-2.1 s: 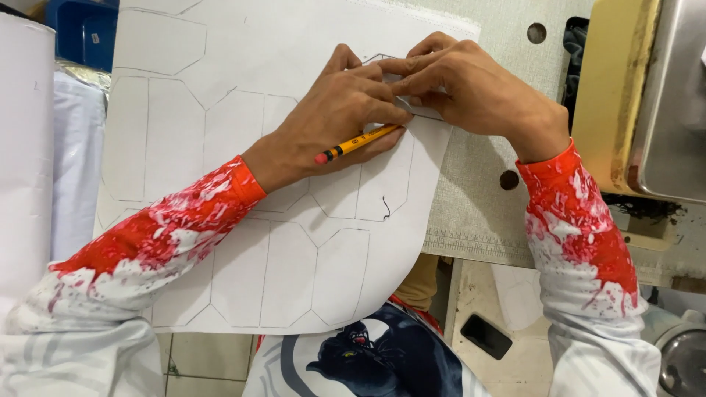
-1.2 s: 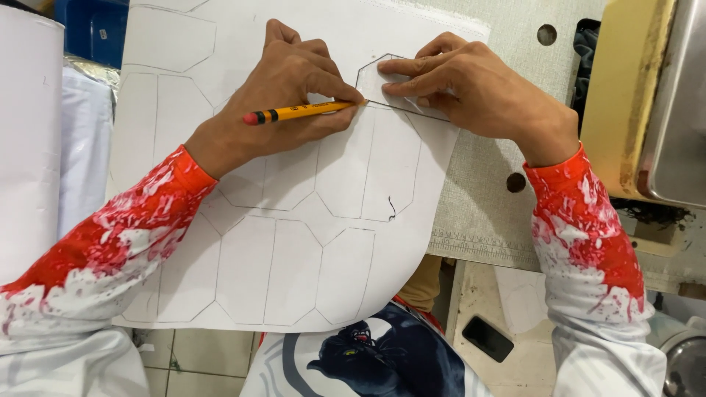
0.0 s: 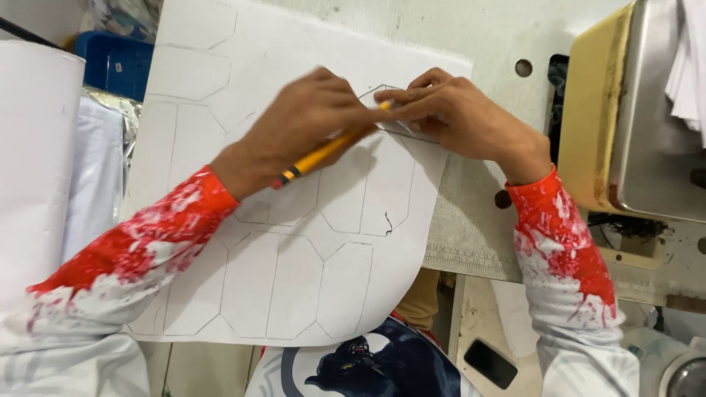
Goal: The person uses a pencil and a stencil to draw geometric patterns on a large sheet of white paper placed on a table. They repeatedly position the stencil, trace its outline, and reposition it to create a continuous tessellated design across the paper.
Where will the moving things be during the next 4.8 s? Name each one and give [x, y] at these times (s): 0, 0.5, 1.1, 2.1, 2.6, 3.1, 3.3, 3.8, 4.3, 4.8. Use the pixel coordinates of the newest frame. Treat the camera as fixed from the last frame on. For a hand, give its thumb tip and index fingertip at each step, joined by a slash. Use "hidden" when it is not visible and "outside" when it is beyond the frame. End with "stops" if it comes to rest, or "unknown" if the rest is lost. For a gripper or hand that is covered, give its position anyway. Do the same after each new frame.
yellow pencil with red eraser: [334, 147] [379, 164] [383, 159] [397, 172] [479, 130] [448, 113] [439, 124] [441, 129] [442, 131] [539, 110]
clear plastic stencil with black outline: [399, 115] [408, 117] [410, 117] [410, 116] [409, 116] [412, 120] [413, 116] [422, 117] [427, 118] [415, 120]
left hand: [373, 137]/[385, 122] [384, 136]/[404, 133] [385, 122]/[409, 124] [390, 126]/[406, 127] [383, 120]/[415, 130] [383, 119]/[405, 123] [374, 116]/[405, 126] [386, 114]/[417, 128] [389, 109]/[397, 125] [389, 112]/[437, 128]
right hand: [408, 131]/[381, 120] [413, 125]/[399, 123] [426, 121]/[407, 100] [440, 147]/[440, 142] [453, 156]/[456, 156] [447, 115]/[450, 108] [442, 132]/[439, 126] [439, 136]/[442, 133] [445, 135]/[441, 119] [507, 114]/[475, 132]

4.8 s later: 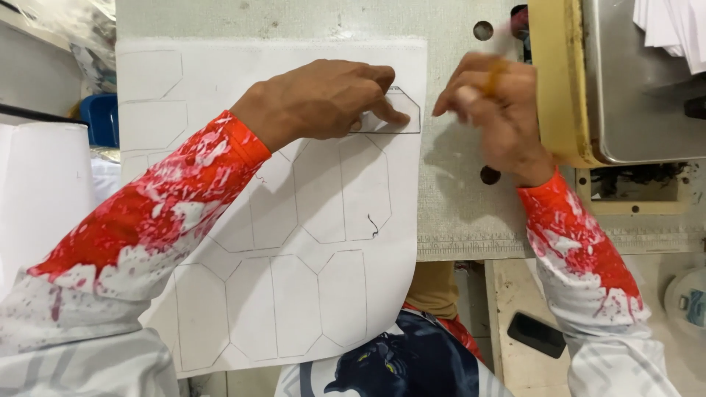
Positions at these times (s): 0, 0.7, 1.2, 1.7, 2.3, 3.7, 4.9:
yellow pencil with red eraser: [495, 75] [447, 133] [468, 135] [493, 130] [496, 132] [455, 99] [440, 86]
clear plastic stencil with black outline: [378, 112] [374, 114] [375, 113] [375, 114] [375, 116] [378, 85] [369, 66]
left hand: [349, 111]/[404, 114] [352, 105]/[398, 122] [349, 109]/[403, 117] [359, 110]/[405, 116] [354, 112]/[405, 116] [324, 80]/[325, 63] [342, 99]/[340, 68]
right hand: [460, 88]/[436, 113] [390, 136]/[390, 130] [409, 131]/[410, 137] [436, 132]/[438, 140] [440, 132]/[446, 142] [412, 95]/[422, 66] [399, 80]/[407, 52]

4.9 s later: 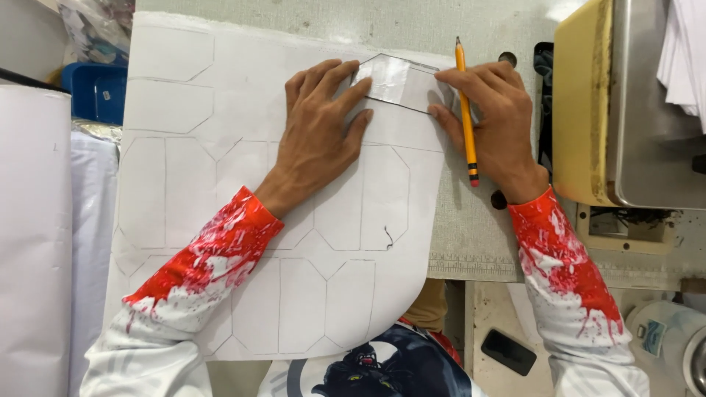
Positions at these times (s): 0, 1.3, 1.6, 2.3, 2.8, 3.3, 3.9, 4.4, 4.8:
yellow pencil with red eraser: [467, 112] [440, 95] [427, 106] [421, 110] stops
clear plastic stencil with black outline: [399, 84] [348, 100] stops
large white paper sheet with traced pattern: [279, 193] [305, 186] [310, 179] stops
left hand: [367, 111]/[371, 81] [340, 128]/[337, 98] [334, 120]/[334, 93] [310, 104]/[305, 84] [311, 106]/[306, 88] stops
right hand: [427, 101]/[439, 75] [400, 81]/[403, 64] [396, 95]/[397, 75] [392, 100]/[392, 84] stops

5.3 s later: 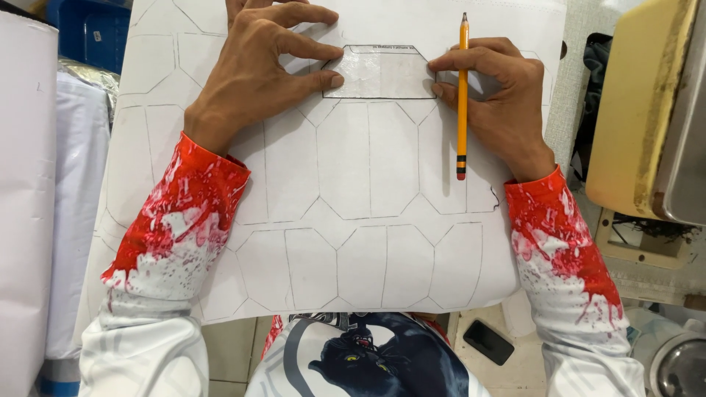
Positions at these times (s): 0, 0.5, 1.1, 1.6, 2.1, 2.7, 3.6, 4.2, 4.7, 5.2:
yellow pencil with red eraser: [462, 96] [462, 98] [462, 97] [462, 96] [460, 96] [458, 101] [460, 98] [460, 98] [460, 98] [532, 52]
clear plastic stencil with black outline: [378, 72] [379, 73] [378, 73] [378, 73] [378, 74] [393, 77] [373, 72] stops
left hand: [344, 78]/[340, 55] [342, 77]/[340, 55] [341, 76]/[338, 54] [340, 76]/[338, 53] [340, 78]/[338, 55] [365, 100]/[377, 87] [434, 151]/[403, 87] [432, 148]/[404, 87] [435, 151]/[409, 87] [430, 154]/[404, 85]
right hand: [429, 83]/[436, 65] [428, 85]/[436, 67] [428, 86]/[435, 66] [428, 85]/[435, 67] [430, 83]/[435, 67] [429, 84]/[433, 69] [427, 83]/[433, 62] [428, 82]/[434, 62] [429, 82]/[434, 62] [488, 27]/[465, 22]

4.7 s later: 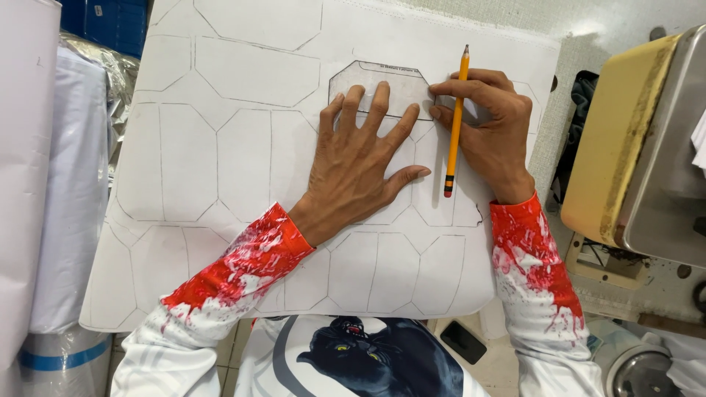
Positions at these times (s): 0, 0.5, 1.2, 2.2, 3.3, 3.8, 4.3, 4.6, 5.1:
yellow pencil with red eraser: [457, 121] [523, 91] [484, 47] [436, 22] [496, 81] [514, 116] [492, 161] [496, 144] [500, 130]
right hand: [430, 103]/[436, 86] [487, 66]/[467, 55] [403, 50]/[414, 47] [364, 39]/[373, 44] [431, 63]/[438, 72] [450, 90]/[459, 96] [437, 120]/[446, 128] [441, 106]/[449, 117] [445, 87]/[448, 73]

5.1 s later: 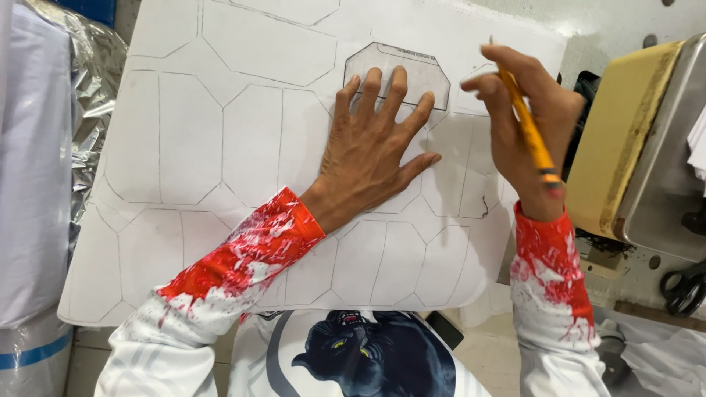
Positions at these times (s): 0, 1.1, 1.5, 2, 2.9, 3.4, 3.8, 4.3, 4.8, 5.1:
yellow pencil with red eraser: [526, 121] [430, 110] [401, 122] [404, 125] [312, 1] outside [320, 5] [319, 17] stops
clear plastic stencil with black outline: [397, 76] [400, 90] [409, 84] [408, 83] [404, 82] [405, 78] [405, 78] [403, 79] stops
left hand: [436, 156]/[425, 95] [384, 67]/[439, 16] [382, 60]/[404, 63] [382, 68]/[400, 56] [383, 44]/[365, 40] [382, 28]/[382, 38] [380, 13]/[385, 24] [378, 29]/[380, 40] [377, 36]/[378, 45] [371, 33]/[376, 45]
right hand: [475, 75]/[477, 61] [419, 89]/[400, 71] [421, 94]/[418, 75] [412, 96]/[389, 99] [415, 93]/[384, 91] stops

